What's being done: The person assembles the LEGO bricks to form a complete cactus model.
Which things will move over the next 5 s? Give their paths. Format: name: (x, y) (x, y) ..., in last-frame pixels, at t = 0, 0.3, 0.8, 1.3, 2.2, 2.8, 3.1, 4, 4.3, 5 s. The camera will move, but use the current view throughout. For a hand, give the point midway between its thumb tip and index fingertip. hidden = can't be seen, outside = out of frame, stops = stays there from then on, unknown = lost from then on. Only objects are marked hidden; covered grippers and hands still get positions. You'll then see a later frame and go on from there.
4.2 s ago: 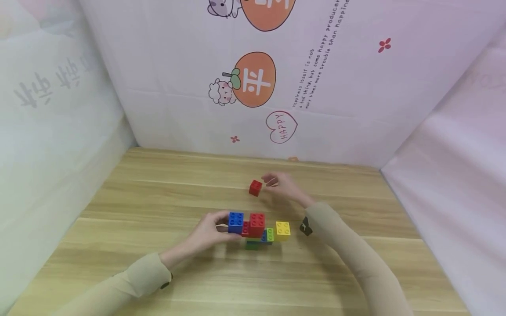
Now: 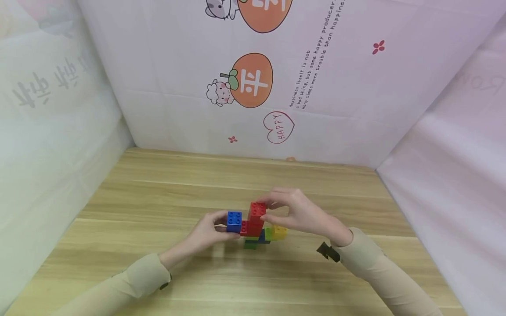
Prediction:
red square LEGO brick: (257, 212) (257, 212) (257, 213) (257, 210) (257, 212) (257, 211) (257, 210) (257, 189) (255, 184) hidden
multicolored LEGO cactus model: (254, 233) (254, 233) (253, 232) (254, 232) (254, 232) (254, 232) (254, 230) (254, 220) (254, 217) hidden
left hand: (243, 228) (243, 228) (244, 227) (243, 228) (244, 228) (240, 227) (239, 224) (238, 206) (238, 201) unknown
right hand: (264, 212) (264, 214) (265, 215) (265, 215) (278, 218) (286, 227) (286, 227) (285, 213) (283, 207) unknown

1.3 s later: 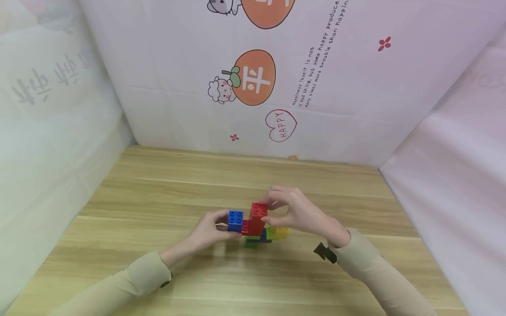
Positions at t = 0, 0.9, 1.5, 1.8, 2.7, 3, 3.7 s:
red square LEGO brick: (259, 211) (259, 212) (259, 211) (259, 210) (259, 189) (257, 184) hidden
multicolored LEGO cactus model: (255, 232) (256, 232) (256, 232) (256, 230) (255, 220) (255, 217) hidden
left hand: (245, 227) (246, 228) (242, 227) (241, 224) (240, 206) (240, 200) unknown
right hand: (267, 215) (281, 219) (288, 228) (288, 228) (287, 213) (286, 207) unknown

